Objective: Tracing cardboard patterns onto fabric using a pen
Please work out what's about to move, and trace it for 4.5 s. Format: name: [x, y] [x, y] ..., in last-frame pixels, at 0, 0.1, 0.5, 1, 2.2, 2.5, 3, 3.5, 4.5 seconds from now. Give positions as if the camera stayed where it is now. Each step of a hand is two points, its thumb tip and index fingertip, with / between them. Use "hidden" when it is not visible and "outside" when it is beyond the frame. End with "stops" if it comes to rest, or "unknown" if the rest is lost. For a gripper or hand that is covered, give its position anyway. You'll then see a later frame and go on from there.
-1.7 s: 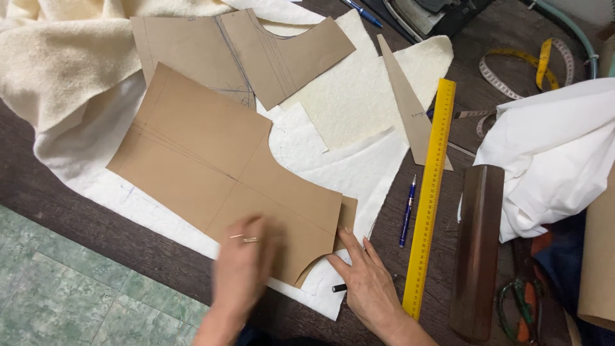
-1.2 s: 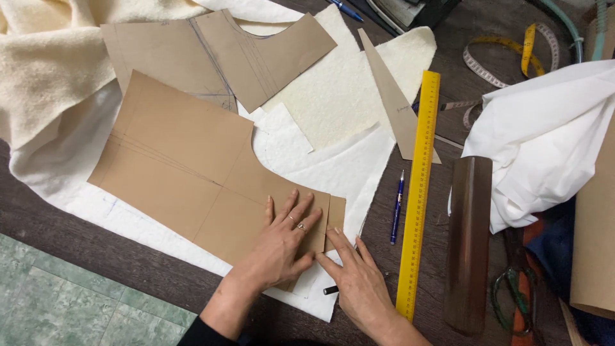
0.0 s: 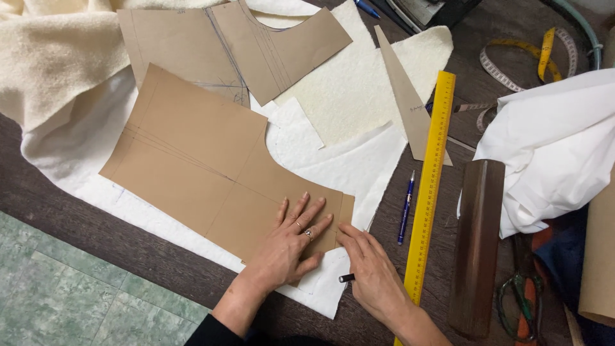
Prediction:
black pen: [347, 278] [347, 278] [373, 255] [371, 253] [370, 253] [370, 253] [370, 254] [371, 250] [372, 249]
right hand: [368, 269]/[336, 237] [368, 270]/[335, 237] [392, 251]/[352, 219] [392, 247]/[348, 224] [383, 246]/[347, 226] [383, 247]/[347, 227] [384, 248]/[348, 228] [377, 241]/[344, 221] [378, 241]/[347, 224]

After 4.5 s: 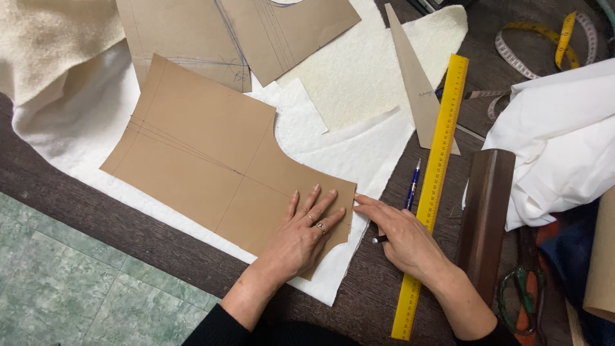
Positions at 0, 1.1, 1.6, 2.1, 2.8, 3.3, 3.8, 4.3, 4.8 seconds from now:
black pen: [380, 239] [392, 222] [383, 205] stops
right hand: [386, 232]/[355, 213] [377, 215]/[373, 210] [357, 215]/[369, 223] stops

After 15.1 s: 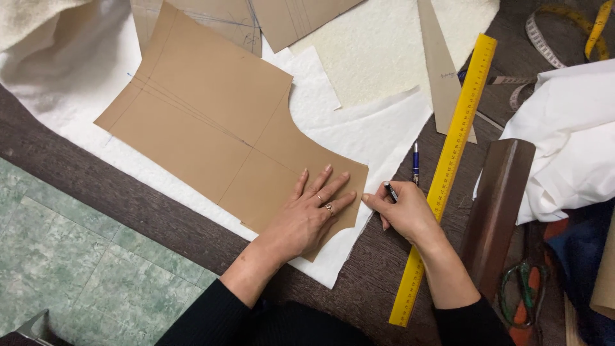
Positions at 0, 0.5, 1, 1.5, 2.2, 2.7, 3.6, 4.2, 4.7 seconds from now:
black pen: [391, 192] [391, 193] [391, 192] [391, 192] [390, 192] [391, 192] [390, 193] [399, 193] [360, 220]
left hand: [334, 221]/[353, 197] [334, 221]/[353, 197] [334, 220]/[353, 196] [334, 221]/[353, 197] [334, 221]/[351, 197] [333, 221]/[351, 197] [330, 217]/[353, 195] [332, 206]/[356, 186] [327, 202]/[345, 173]
right hand: [364, 200]/[374, 208] [365, 199]/[375, 207] [364, 199]/[375, 208] [364, 199]/[374, 209] [363, 199]/[373, 210] [362, 199]/[374, 211] [363, 199]/[373, 208] [367, 197]/[377, 204] [342, 217]/[344, 193]

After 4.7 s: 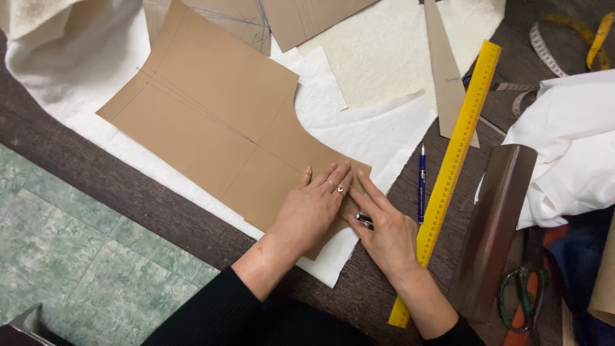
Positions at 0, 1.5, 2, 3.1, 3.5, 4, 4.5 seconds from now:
black pen: [365, 220] [344, 218] [344, 219] [340, 223] [338, 225] [427, 168] [389, 157]
left hand: [332, 201]/[351, 173] [143, 128]/[114, 108] [132, 112]/[118, 115] [324, 205]/[331, 183] [327, 210]/[346, 179] [327, 205]/[349, 182] [330, 203]/[351, 180]
right hand: [347, 217]/[350, 192] [322, 233]/[347, 186] [321, 234]/[345, 187] [320, 234]/[344, 187] [326, 235]/[346, 188] [477, 153]/[405, 162] [368, 157]/[363, 149]

